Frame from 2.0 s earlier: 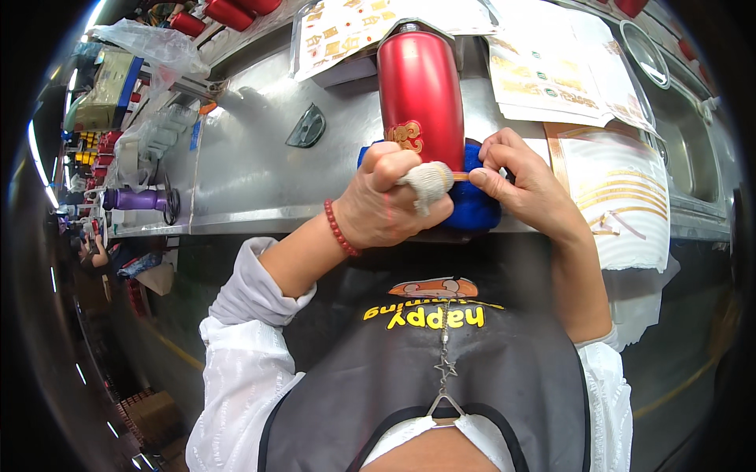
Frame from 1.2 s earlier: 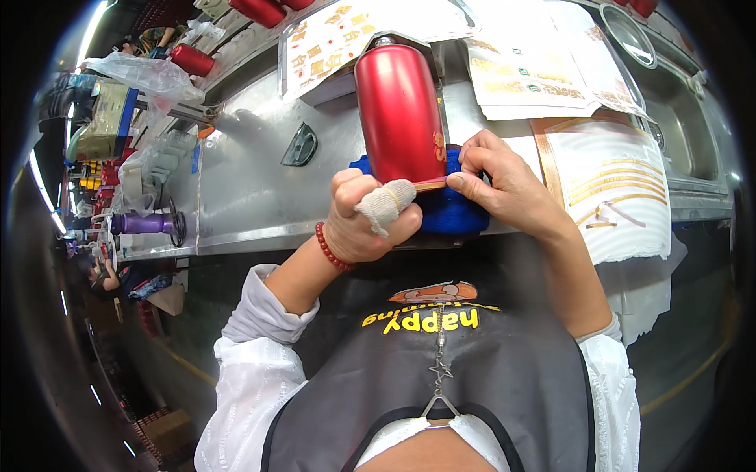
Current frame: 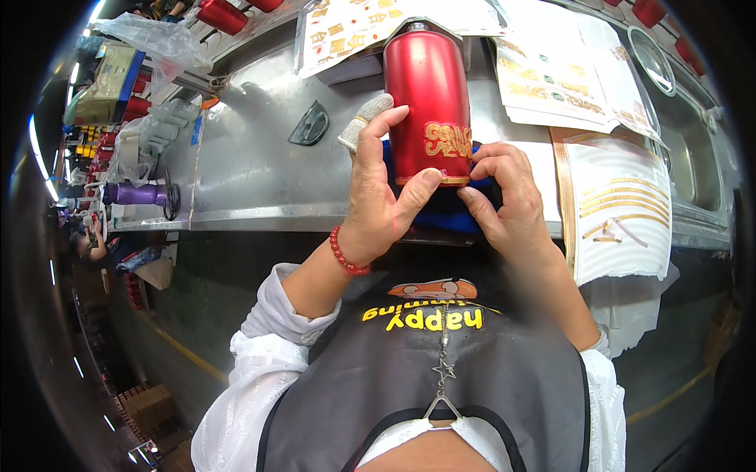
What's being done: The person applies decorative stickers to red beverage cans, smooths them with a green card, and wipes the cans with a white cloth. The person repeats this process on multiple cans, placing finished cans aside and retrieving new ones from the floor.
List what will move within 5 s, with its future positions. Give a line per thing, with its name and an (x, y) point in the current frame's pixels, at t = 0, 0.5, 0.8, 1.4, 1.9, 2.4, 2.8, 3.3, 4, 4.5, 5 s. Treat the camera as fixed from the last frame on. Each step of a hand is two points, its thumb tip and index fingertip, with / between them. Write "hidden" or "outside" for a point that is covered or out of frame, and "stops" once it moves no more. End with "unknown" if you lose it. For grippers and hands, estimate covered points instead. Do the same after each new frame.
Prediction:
left hand: (440, 174)/(403, 110) (440, 176)/(402, 108) (438, 174)/(400, 106) (441, 175)/(398, 102) (442, 170)/(396, 101) (440, 172)/(395, 100) (426, 169)/(385, 101) (441, 175)/(391, 98) (447, 175)/(392, 97) (443, 173)/(391, 98) (398, 207)/(387, 161)

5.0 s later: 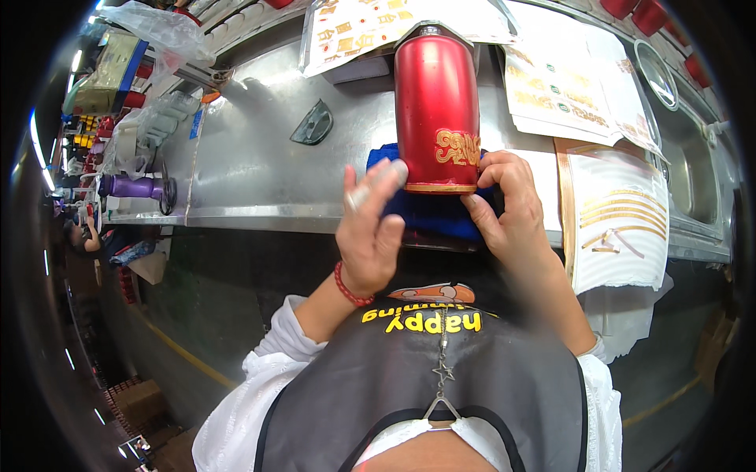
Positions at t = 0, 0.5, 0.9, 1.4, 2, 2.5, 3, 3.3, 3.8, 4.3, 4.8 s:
left hand: (404, 212)/(394, 165) (429, 210)/(428, 172) (426, 182)/(394, 129) (414, 204)/(399, 162) (446, 184)/(416, 115) (441, 180)/(410, 106) (445, 178)/(408, 112) (416, 211)/(431, 204) (397, 207)/(418, 190) (435, 192)/(436, 134) (445, 204)/(400, 115)
right hand: (468, 197)/(486, 183) (471, 194)/(488, 179) (468, 195)/(487, 182) (467, 195)/(485, 184) (467, 198)/(484, 183) (465, 198)/(485, 182) (465, 196)/(483, 181) (466, 197)/(483, 180) (470, 200)/(485, 181) (518, 184)/(518, 156) (631, 84)/(627, 75)

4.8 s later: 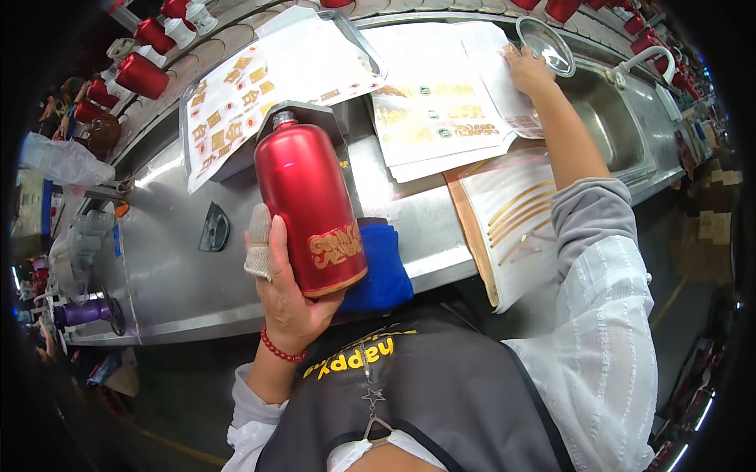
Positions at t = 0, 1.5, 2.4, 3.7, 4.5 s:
square gold text sticker: hidden (412, 102) (314, 190) (294, 189) (309, 189)
left hand: (349, 277)/(277, 217) (354, 273)/(277, 216) (302, 194)/(271, 157) (274, 190)/(263, 151) (265, 194)/(269, 153)
right hand: (516, 65)/(511, 56) (424, 88)/(434, 83) (335, 165)/(316, 148) (326, 213)/(295, 164) (346, 214)/(315, 168)

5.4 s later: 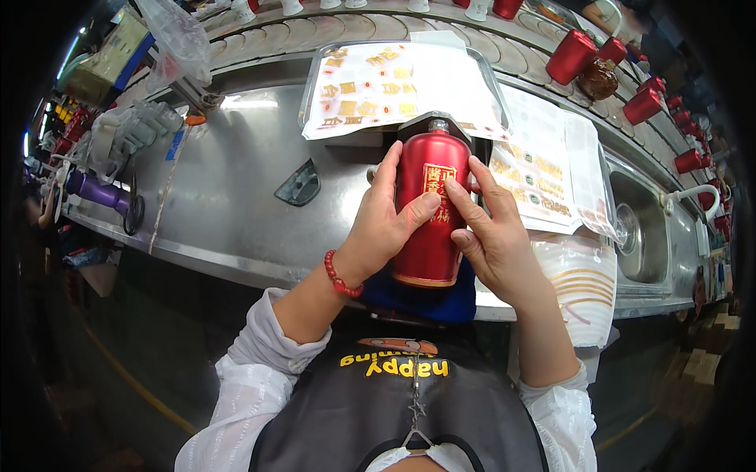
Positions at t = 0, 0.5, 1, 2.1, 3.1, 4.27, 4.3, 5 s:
red bottle: (431, 208) (432, 207) (434, 205) (427, 212) (282, 292) (260, 435) (257, 438) (268, 464)
green card: hidden hidden (464, 160) (414, 184) (472, 102) hidden hidden hidden
square gold text sticker: (438, 192) (439, 190) (442, 188) hidden (278, 280) hidden hidden hidden
left hand: (433, 195)/(400, 148) (431, 196)/(401, 150) (438, 196)/(401, 146) (375, 177)/(358, 136) (184, 249)/(206, 235) (253, 439)/(255, 440) (250, 443)/(252, 444) (260, 469)/outside
right hand: (452, 234)/(449, 184) (454, 232)/(448, 182) (440, 149)/(444, 131) (413, 162)/(412, 145) (468, 66)/(450, 61) (281, 158)/(251, 131) (280, 159)/(250, 130) (285, 148)/(255, 122)

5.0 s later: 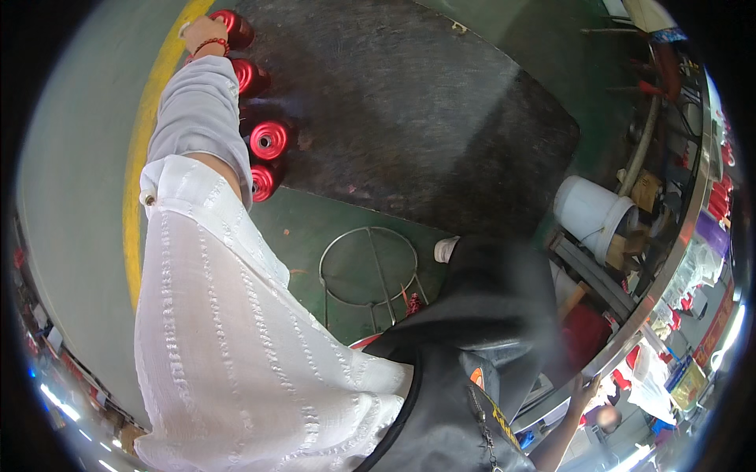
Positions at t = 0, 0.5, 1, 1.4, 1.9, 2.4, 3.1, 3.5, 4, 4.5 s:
red bottle: hidden hidden (615, 410) (592, 391) (572, 439) (521, 455) (529, 453) (538, 458) (535, 457) (531, 456)
left hand: (224, 15)/(208, 23) (262, 27)/(242, 20) (563, 272)/(580, 258) (580, 369)/(587, 367) (570, 414)/(580, 414) (531, 448)/(525, 438) (537, 434)/(531, 423) stops
right hand: (579, 378)/(599, 370) (574, 362)/(593, 361) (597, 389)/(598, 388) (598, 401)/(601, 402) (577, 455)/(575, 455) (523, 448)/(522, 435) (533, 420)/(536, 417) (538, 408)/(537, 410) (506, 432)/(514, 427) (508, 433)/(509, 435)

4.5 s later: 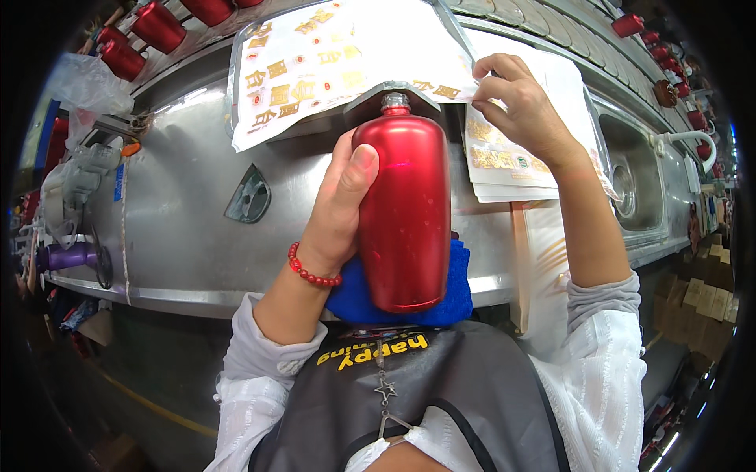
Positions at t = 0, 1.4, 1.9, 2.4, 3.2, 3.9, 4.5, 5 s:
red bottle: (402, 209) (501, 258) (404, 231) (401, 251) (405, 260) (414, 237) (409, 232) (407, 228)
sticker with two large gold characters: hidden hidden (552, 100) (514, 221) (411, 190) stops
left hand: (366, 146)/(393, 129) (437, 264)/(404, 174) (404, 285)/(358, 207) (414, 282)/(354, 194) (408, 295)/(350, 179) (383, 211)/(350, 143) (396, 211)/(352, 145) (405, 216)/(351, 146)
right hand: (478, 102)/(482, 97) (551, 84)/(556, 84) (567, 91)/(576, 93) (551, 204)/(566, 202) (420, 138)/(431, 128) (431, 120)/(424, 99) (428, 206)/(439, 120) (419, 214)/(443, 123)

